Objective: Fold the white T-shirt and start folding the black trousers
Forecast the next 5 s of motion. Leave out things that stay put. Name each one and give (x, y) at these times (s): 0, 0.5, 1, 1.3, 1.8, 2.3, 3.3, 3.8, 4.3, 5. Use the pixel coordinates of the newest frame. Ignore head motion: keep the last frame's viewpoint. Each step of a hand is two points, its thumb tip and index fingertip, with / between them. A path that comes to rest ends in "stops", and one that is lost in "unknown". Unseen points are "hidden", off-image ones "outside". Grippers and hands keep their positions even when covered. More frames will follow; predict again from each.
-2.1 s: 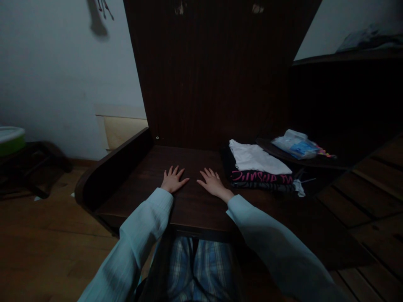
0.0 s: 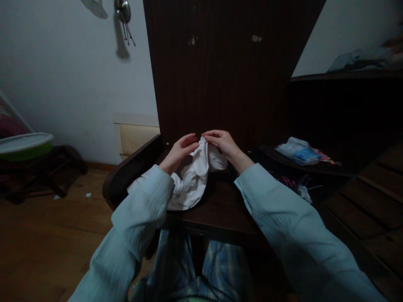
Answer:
white T-shirt: (191, 174) (194, 179) (197, 184) (204, 182) (209, 166) (185, 179) (187, 176) (197, 183) (195, 185) (201, 181)
left hand: (199, 146)/(197, 135) (193, 145)/(190, 152) (203, 171)/(200, 158) (194, 189)/(193, 183) (163, 146)/(167, 147) (179, 146)/(178, 154) unknown
right hand: (204, 137)/(203, 135) (214, 151)/(212, 150) (221, 160)/(217, 159) (251, 156)/(238, 154) (267, 151)/(265, 153) (233, 157)/(234, 154) (242, 160)/(238, 156) (210, 175)/(211, 160) (204, 180)/(205, 183) (209, 174)/(204, 172)

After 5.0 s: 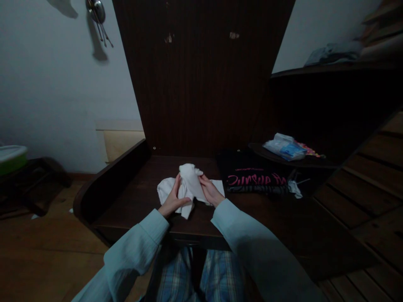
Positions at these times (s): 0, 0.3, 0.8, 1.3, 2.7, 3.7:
white T-shirt: (190, 186) (187, 194) (170, 195) (159, 158) stops
black garment with pink lettering: (253, 174) (253, 174) (253, 174) (253, 174) (207, 179) (193, 185)
left hand: (190, 196)/(184, 177) (190, 198)/(190, 185) (175, 189)/(176, 183) (172, 183)/(174, 178) (180, 186)/(178, 179) (181, 180)/(181, 173)
right hand: (197, 178)/(192, 176) (194, 187)/(190, 185) (201, 175)/(200, 176) (200, 177)/(197, 176) (210, 172)/(215, 161) (191, 193)/(189, 193)

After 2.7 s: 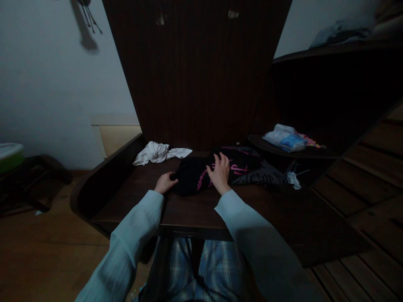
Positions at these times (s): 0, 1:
black garment with pink lettering: (205, 173) (193, 180)
right hand: (209, 165)/(214, 155) (189, 187)/(188, 187)

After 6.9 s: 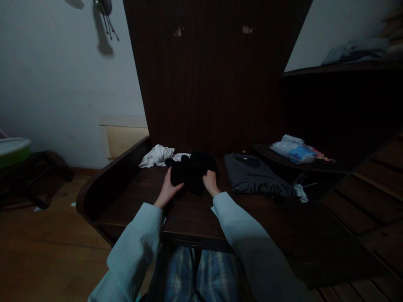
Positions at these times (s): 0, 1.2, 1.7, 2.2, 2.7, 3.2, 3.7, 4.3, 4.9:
black garment with pink lettering: (192, 172) (170, 168) (178, 174) (183, 176) (151, 150) (149, 149) (153, 154) stops
gray printed T-shirt: (255, 175) (255, 175) (255, 175) (255, 175) (255, 175) (255, 175) (257, 177) (249, 160) (214, 191)
right hand: (203, 174)/(200, 168) (185, 192)/(183, 187) unknown

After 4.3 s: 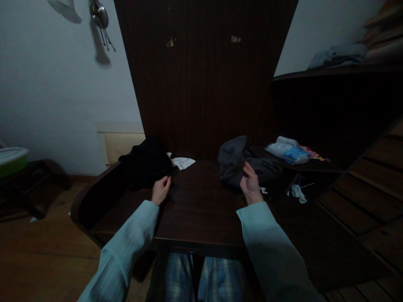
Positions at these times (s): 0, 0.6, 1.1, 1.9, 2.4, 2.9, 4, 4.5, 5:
gray printed T-shirt: (242, 164) (209, 196) (198, 184) (190, 192) (195, 191) (191, 196) stops
left hand: (171, 179)/(167, 187) (191, 200)/(194, 187) (159, 175)/(159, 171) (157, 176)/(161, 179) unknown
right hand: (242, 167)/(240, 168) (218, 172)/(212, 170) (217, 177)/(217, 182) (206, 192)/(209, 187) (258, 173)/(256, 171) (208, 189)/(202, 191) (204, 194)/(206, 179) (215, 181)/(217, 169) (203, 195)/(205, 175)

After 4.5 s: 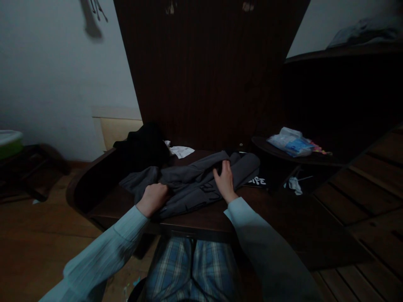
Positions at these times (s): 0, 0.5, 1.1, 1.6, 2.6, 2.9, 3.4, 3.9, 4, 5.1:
gray printed T-shirt: (191, 185) (189, 185) (183, 169) (180, 189) (183, 183) (188, 210) (159, 133) (163, 146) stops
black garment with white lettering: (257, 181) (257, 181) (257, 181) (257, 181) (257, 181) (257, 181) (257, 181) (257, 181) (250, 170) hidden
left hand: (169, 194)/(165, 196) (174, 186)/(175, 182) (147, 162)/(143, 162) (144, 188)/(144, 182) unknown
right hand: (214, 170)/(216, 159) (201, 183)/(204, 164) (216, 171)/(219, 164) (214, 179)/(212, 174) (212, 183)/(219, 160) (211, 185)/(202, 180) (204, 147)/(207, 136) (232, 168)/(241, 163) (233, 169)/(240, 166) unknown

